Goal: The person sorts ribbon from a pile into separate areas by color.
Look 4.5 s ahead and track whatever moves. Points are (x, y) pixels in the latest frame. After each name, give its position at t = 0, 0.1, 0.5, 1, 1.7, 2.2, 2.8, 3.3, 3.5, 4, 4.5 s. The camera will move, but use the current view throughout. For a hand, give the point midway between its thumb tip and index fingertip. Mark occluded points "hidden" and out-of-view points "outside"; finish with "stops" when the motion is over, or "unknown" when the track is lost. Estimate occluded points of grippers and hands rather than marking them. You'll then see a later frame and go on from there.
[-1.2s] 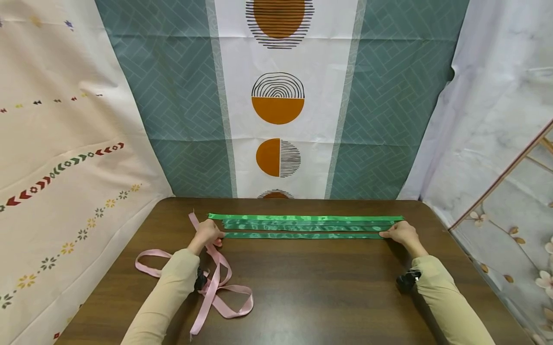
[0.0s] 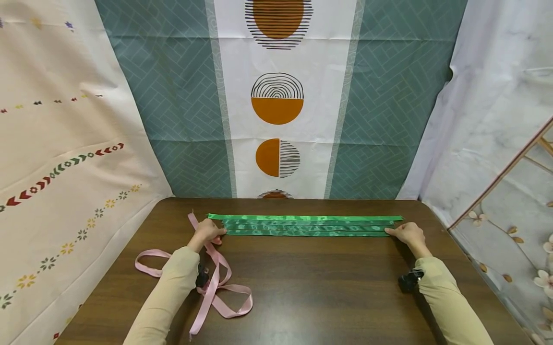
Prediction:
short pink satin ribbon: (217, 271) (217, 271) (217, 271) (216, 269) (209, 249) (227, 246) (265, 247) (276, 235) (280, 237) (283, 236) (292, 234)
left hand: (219, 235) (216, 233) (211, 234) (214, 264) (200, 259) (220, 252) (247, 251) (238, 235) (231, 237) (211, 243) (225, 234)
right hand: (392, 234) (392, 231) (376, 222) (345, 226) (297, 246) (267, 248) (271, 250) (307, 240) (319, 239) (342, 233) (357, 235)

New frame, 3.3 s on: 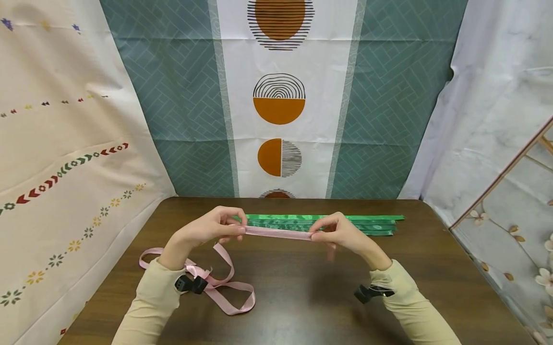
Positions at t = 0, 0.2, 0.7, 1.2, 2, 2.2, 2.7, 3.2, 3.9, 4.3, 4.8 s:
short pink satin ribbon: (278, 233) (282, 235) (285, 234) (294, 232) (304, 238) stops
left hand: (240, 233) (234, 235) (214, 241) (227, 233) (237, 241) (236, 242) (236, 245) (235, 242) (234, 241) (235, 240) (231, 254)
right hand: (309, 238) (320, 238) (343, 232) (358, 234) (365, 236) (367, 240) (368, 244) (368, 242) (369, 241) (371, 235) (352, 232)

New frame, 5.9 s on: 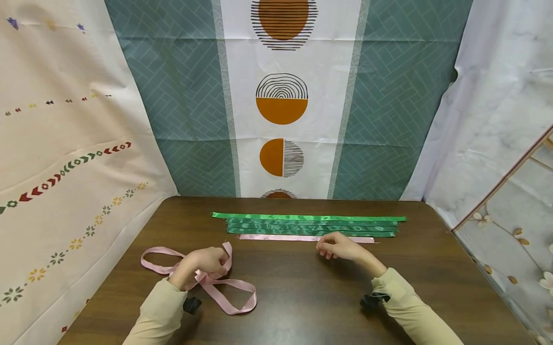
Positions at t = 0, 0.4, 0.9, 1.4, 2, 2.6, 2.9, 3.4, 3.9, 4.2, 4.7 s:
medium pink satin ribbon: (213, 276) (214, 269) (233, 263) (243, 260) (242, 254) (259, 242) (274, 239) (290, 240) (299, 246) (302, 247) (307, 245)
left hand: (218, 273) (224, 269) (254, 259) (265, 258) (220, 264) (187, 257) (200, 249) (213, 245) (220, 247) (224, 247) (228, 245)
right hand: (315, 249) (287, 256) (259, 253) (267, 258) (298, 236) (327, 232) (341, 233) (362, 238) (371, 245) (376, 247) (384, 249)

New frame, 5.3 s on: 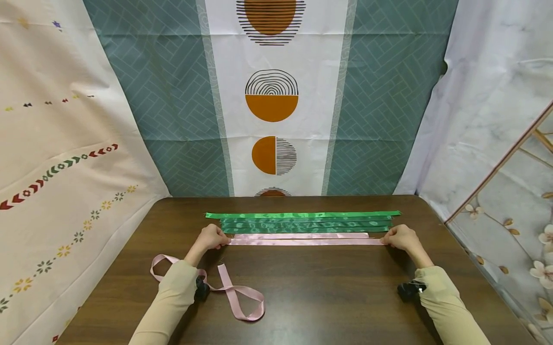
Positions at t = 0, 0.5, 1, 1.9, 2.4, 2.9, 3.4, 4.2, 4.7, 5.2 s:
long pink satin ribbon: (240, 289) (240, 289) (240, 289) (240, 289) (243, 290) (250, 280) (261, 257) (269, 243) (277, 237) (286, 226)
left hand: (224, 243) (224, 244) (221, 245) (225, 248) (240, 288) (243, 282) (262, 262) (253, 248) (234, 251) (224, 240)
right hand: (383, 243) (383, 241) (384, 241) (368, 225) (341, 230) (317, 250) (278, 249) (301, 240) (340, 223) (370, 208)

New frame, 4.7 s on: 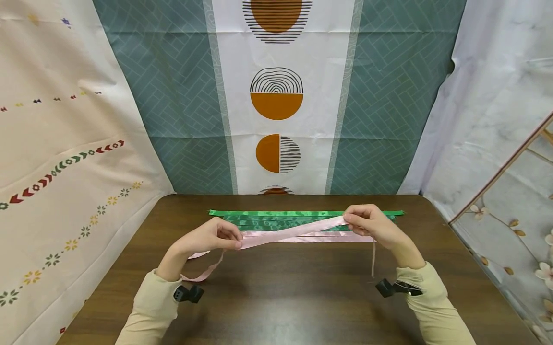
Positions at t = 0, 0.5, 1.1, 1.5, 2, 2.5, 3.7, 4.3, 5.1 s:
long pink satin ribbon: (281, 235) (290, 224) (300, 201) (308, 211) (308, 209) (306, 229) (300, 219) (302, 227) (306, 236)
left hand: (238, 248) (228, 237) (199, 222) (181, 230) (166, 229) (169, 252) (155, 240) (170, 251) (163, 250)
right hand: (344, 222) (374, 207) (401, 195) (414, 193) (419, 198) (413, 199) (420, 206) (422, 209) (429, 221)

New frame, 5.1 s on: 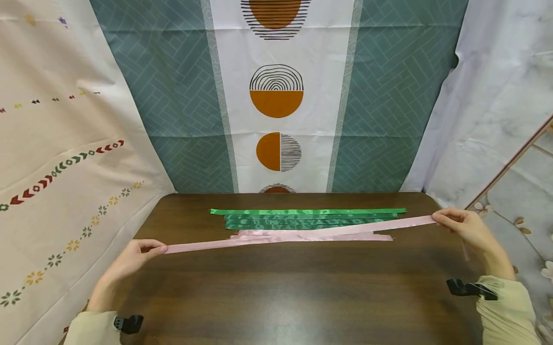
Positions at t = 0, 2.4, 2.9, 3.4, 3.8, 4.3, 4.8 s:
short pink satin ribbon: (306, 233) (306, 233) (306, 233) (305, 233) (306, 233) (307, 244) (310, 250)
medium pink satin ribbon: (314, 238) (314, 238) (314, 238) (310, 238) (311, 240) (312, 251) (312, 255)
long pink satin ribbon: (307, 235) (311, 264) stops
left hand: (163, 250) (160, 266) (225, 244) (249, 243) (252, 247) (249, 260) (250, 265)

